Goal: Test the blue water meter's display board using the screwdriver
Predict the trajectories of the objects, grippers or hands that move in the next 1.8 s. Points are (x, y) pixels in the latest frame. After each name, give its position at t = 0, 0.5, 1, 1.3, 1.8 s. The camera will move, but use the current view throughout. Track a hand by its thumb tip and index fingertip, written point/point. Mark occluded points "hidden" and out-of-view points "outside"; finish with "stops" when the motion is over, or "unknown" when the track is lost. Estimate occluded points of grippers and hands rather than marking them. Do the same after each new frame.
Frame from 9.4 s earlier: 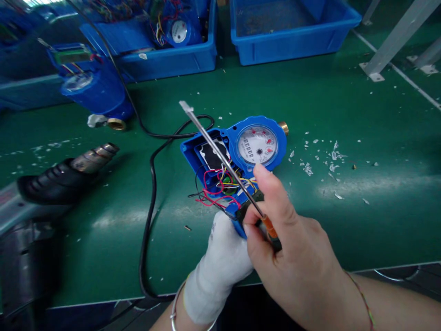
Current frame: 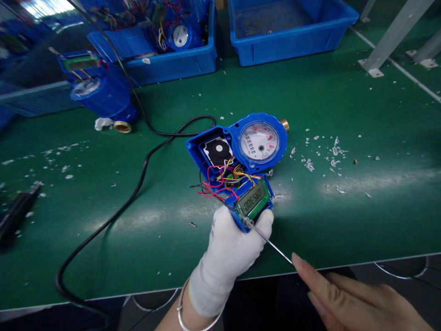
blue water meter with display board: (240, 164) (238, 167) (239, 170) (232, 168) (228, 164)
orange-handled screwdriver: hidden (316, 230) (339, 187) (343, 191) (283, 181)
left hand: (268, 211)/(265, 201) (270, 222)/(266, 198) (271, 233)/(269, 201) (253, 211)/(241, 188) (250, 206)/(241, 185)

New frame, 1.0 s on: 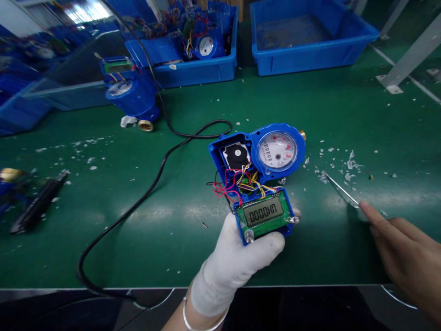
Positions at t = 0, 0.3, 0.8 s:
blue water meter with display board: (257, 175) (248, 172) (245, 168)
orange-handled screwdriver: (353, 200) (357, 205) (294, 188)
left hand: (287, 239)/(285, 208) (267, 216)/(254, 193) (265, 210)/(254, 189)
right hand: (381, 240)/(377, 202) (387, 230)/(364, 208) (314, 206)/(300, 192)

